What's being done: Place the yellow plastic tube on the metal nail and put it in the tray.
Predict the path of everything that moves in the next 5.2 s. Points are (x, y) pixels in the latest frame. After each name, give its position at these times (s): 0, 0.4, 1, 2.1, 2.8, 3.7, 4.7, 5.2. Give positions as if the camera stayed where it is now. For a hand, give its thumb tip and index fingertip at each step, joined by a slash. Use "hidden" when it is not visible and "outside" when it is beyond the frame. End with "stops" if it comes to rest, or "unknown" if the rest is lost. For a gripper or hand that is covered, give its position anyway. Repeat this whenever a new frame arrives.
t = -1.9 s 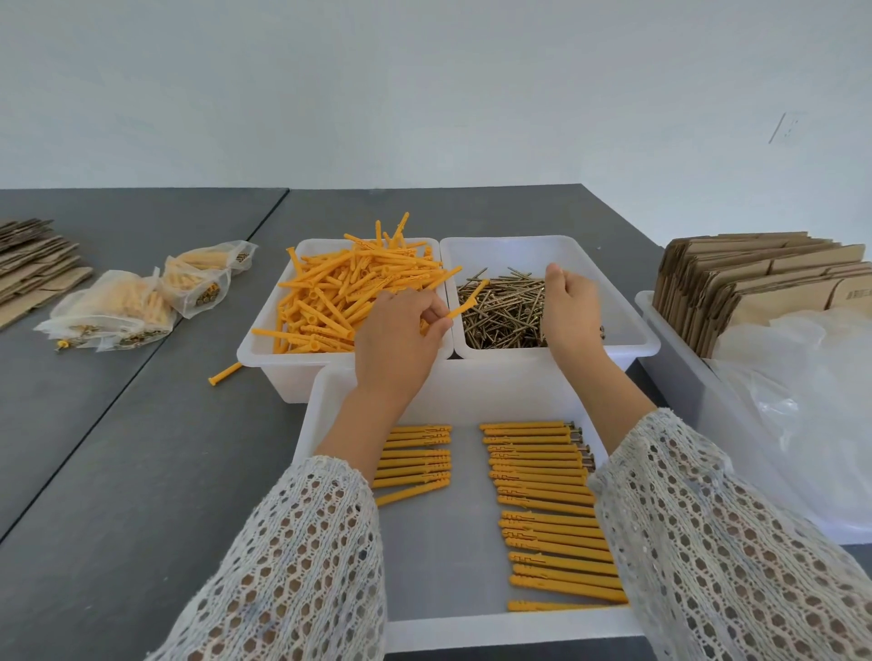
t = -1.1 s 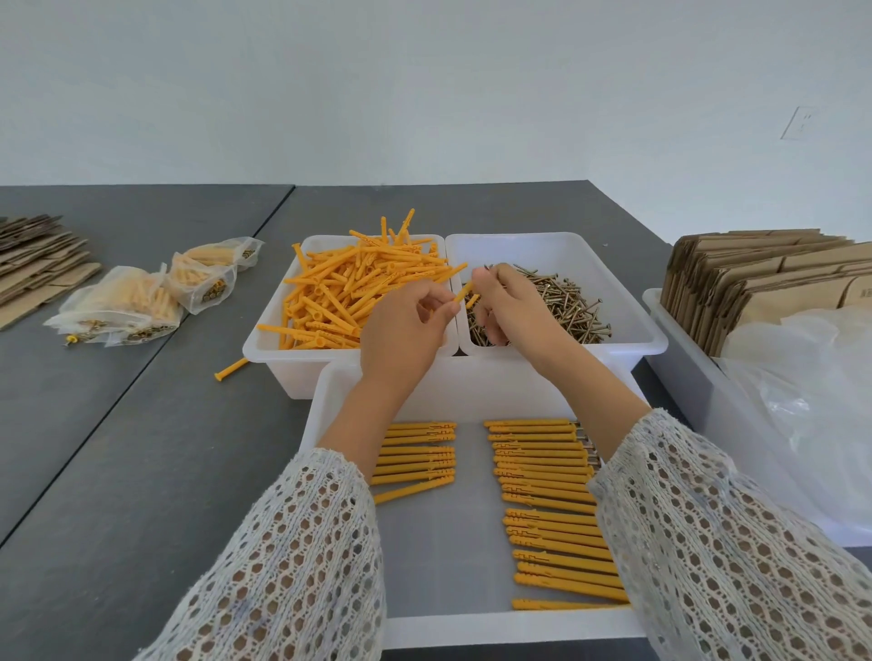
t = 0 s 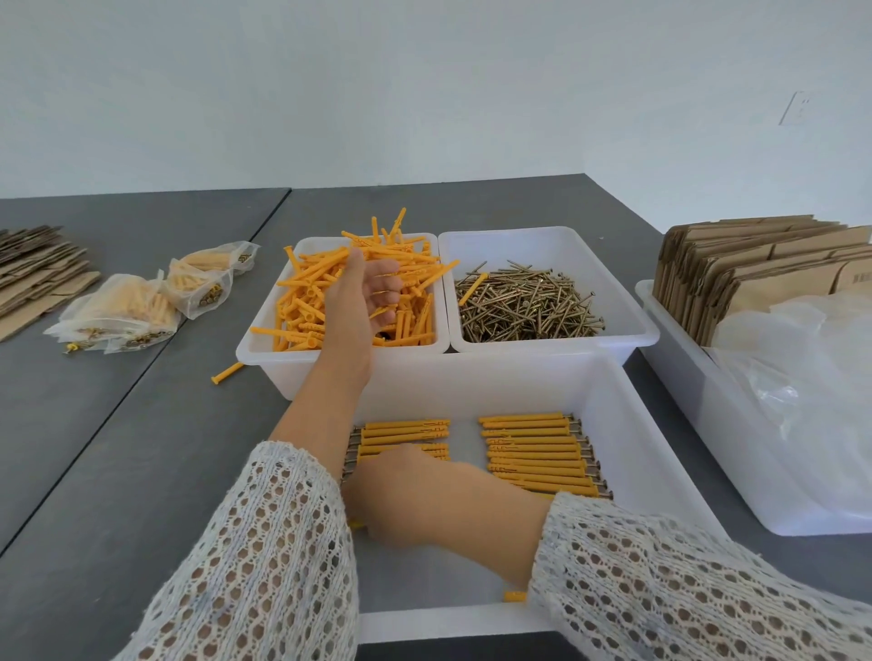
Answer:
yellow plastic tube: (418, 435) (413, 458) (404, 492) stops
yellow plastic tube: (473, 289) (473, 289) (473, 289) (463, 245) (373, 260) hidden (454, 311) (445, 310)
metal nail: hidden hidden hidden hidden hidden hidden (506, 260) (474, 268)
left hand: (357, 253)/(401, 268) (363, 253)/(405, 270) (360, 264)/(391, 272) (413, 270)/(426, 285) (374, 265)/(404, 275) (410, 274)/(433, 285) (452, 307)/(459, 320) (445, 306)/(457, 320)
right hand: (368, 490)/(366, 495) (364, 479)/(375, 479) (505, 247)/(494, 260) (468, 246)/(445, 251) (556, 281)/(548, 292) (578, 297)/(578, 290) (476, 293)/(516, 247) (465, 293)/(485, 250)

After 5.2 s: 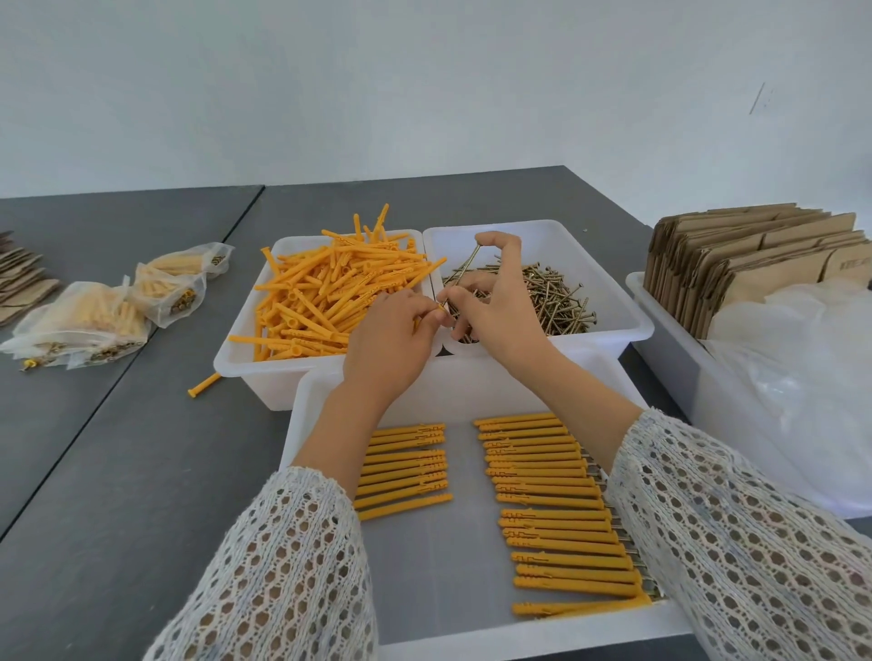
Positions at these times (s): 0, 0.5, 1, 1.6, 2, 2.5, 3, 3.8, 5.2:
yellow plastic tube: (436, 311) (419, 304) (415, 395) (366, 525) (407, 513) stops
yellow plastic tube: hidden hidden hidden hidden hidden hidden hidden (411, 272) (462, 306)
metal nail: (465, 266) (424, 257) (387, 336) hidden hidden hidden hidden hidden hidden
left hand: (436, 307)/(449, 321) (418, 271)/(434, 290) (338, 258)/(384, 260) (345, 259)/(378, 262) (395, 319)/(418, 321) (397, 326)/(393, 360) (391, 329)/(400, 349) (404, 306)/(416, 257) (454, 312)/(429, 346)
right hand: (457, 292)/(476, 247) (431, 293)/(425, 275) (402, 369)/(409, 385) (384, 494)/(384, 497) (382, 460)/(414, 458) (522, 304)/(524, 301) (523, 320)/(525, 305) (539, 279)/(542, 302) (484, 267)/(483, 281)

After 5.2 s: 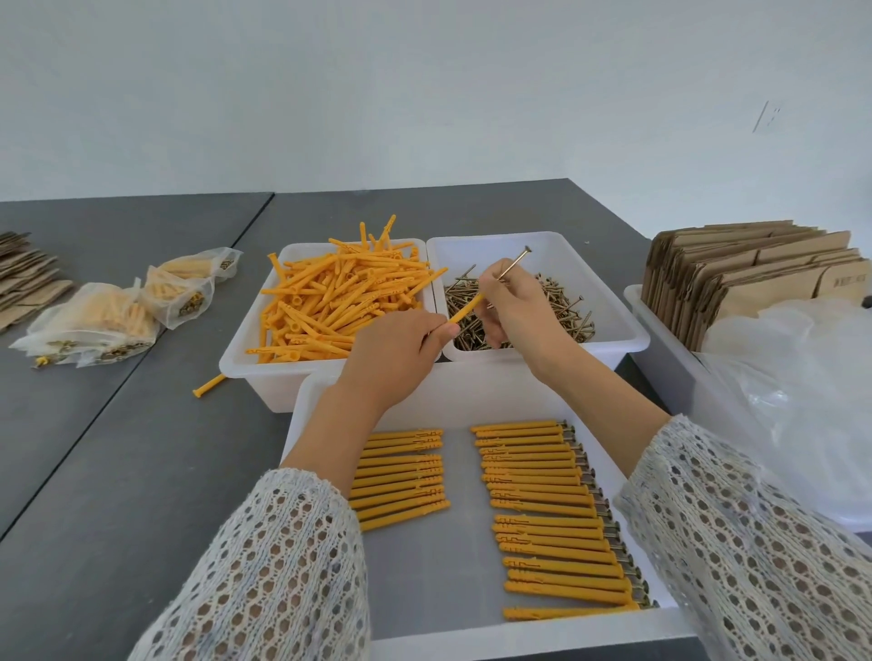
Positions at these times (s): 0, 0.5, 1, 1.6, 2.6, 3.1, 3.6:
yellow plastic tube: (462, 313) (426, 347) (417, 427) (405, 526) stops
metal nail: (508, 270) (426, 283) hidden hidden hidden hidden hidden
metal nail: hidden hidden hidden hidden hidden (513, 275) (473, 266)
left hand: (454, 319)/(429, 352) (366, 257)/(413, 295) (355, 266)/(394, 283) (382, 320)/(389, 330) (407, 307)/(423, 308) (432, 307)/(428, 295) (433, 300)/(435, 308)
right hand: (483, 276)/(482, 290) (417, 336)/(414, 352) (368, 521)/(367, 523) (394, 392)/(436, 399) (488, 333)/(513, 336) (533, 282)/(536, 293) (492, 220)/(488, 221)

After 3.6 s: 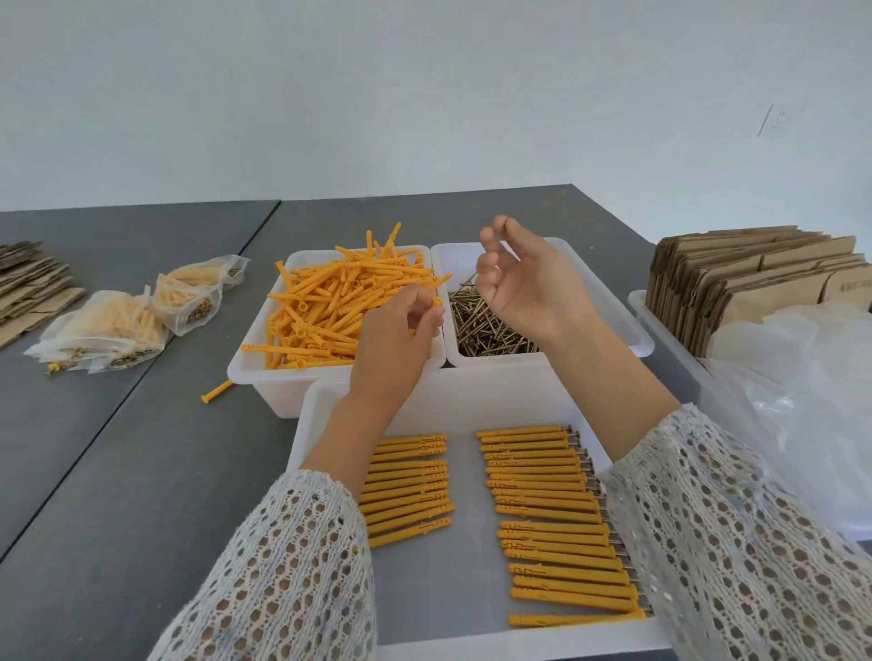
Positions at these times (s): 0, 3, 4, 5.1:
yellow plastic tube: (436, 303) hidden (403, 540) (403, 540)

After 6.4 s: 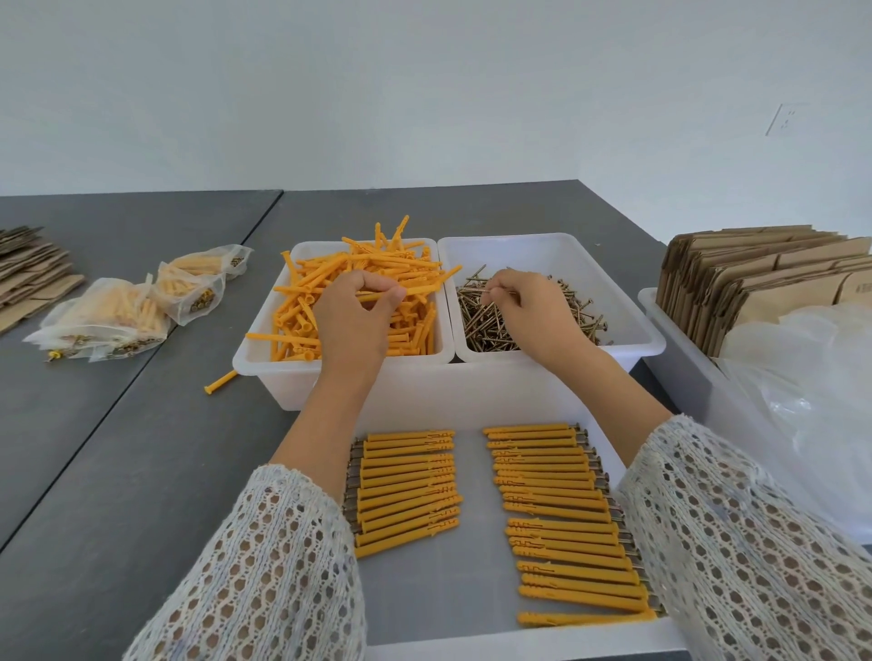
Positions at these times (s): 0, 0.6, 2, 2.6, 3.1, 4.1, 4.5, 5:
yellow plastic tube: (401, 293) (442, 312) (362, 591) (358, 552) (361, 550) (418, 546) stops
yellow plastic tube: hidden hidden hidden hidden hidden (426, 318) (435, 282) (443, 278)
left hand: (400, 285)/(398, 285) (431, 312)/(430, 314) (389, 283)/(416, 284) (390, 286)/(419, 287) (390, 287)/(418, 288) (424, 317)/(435, 306) (427, 282)/(429, 276) (444, 280)/(457, 280)
right hand: (500, 287)/(486, 301) (480, 294)/(462, 296) (367, 566)/(374, 552) (360, 550)/(383, 536) (361, 544)/(382, 527) (537, 325)/(524, 311) (528, 342)/(519, 344) (534, 340)/(539, 345)

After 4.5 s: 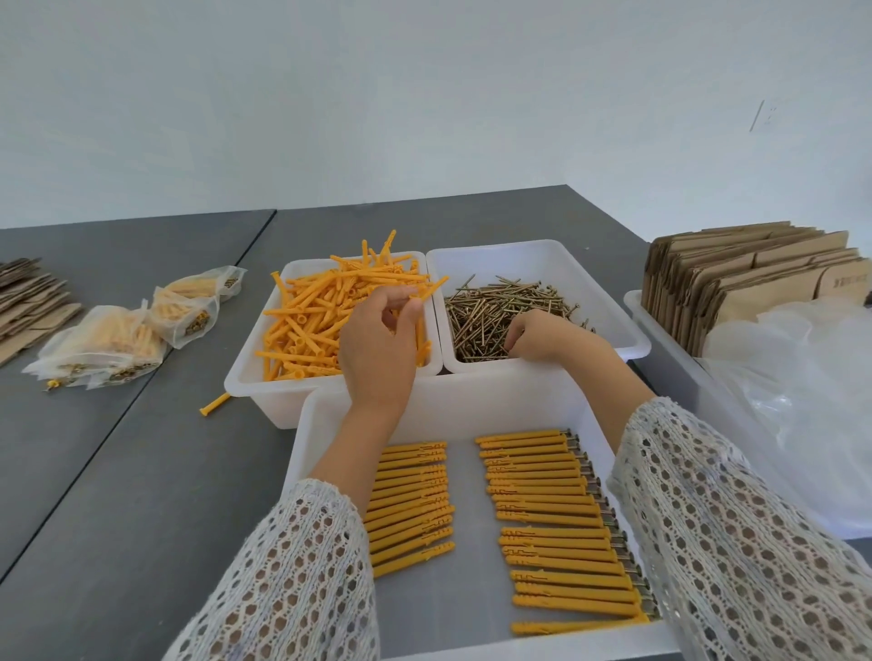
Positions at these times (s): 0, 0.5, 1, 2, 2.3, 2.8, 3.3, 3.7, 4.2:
yellow plastic tube: (418, 296) (426, 292) (440, 311) (427, 320) (435, 316) (427, 509) (419, 542) (413, 565) (413, 565)
metal nail: hidden hidden (499, 288) (472, 295) (445, 272) hidden hidden hidden hidden
left hand: (411, 296)/(413, 290) (427, 293)/(440, 293) (439, 311)/(450, 307) (440, 311)/(448, 308) (437, 290)/(447, 279) (382, 275)/(411, 272) (389, 280)/(410, 277) (390, 335)/(409, 349) (414, 339)/(419, 332)
right hand: (517, 349)/(508, 352) (522, 347)/(527, 352) (535, 285)/(515, 296) (488, 296)/(471, 290) (449, 300)/(444, 301) (407, 485)/(420, 496) (379, 556)/(380, 552) (365, 538)/(401, 517) (536, 293)/(535, 312)

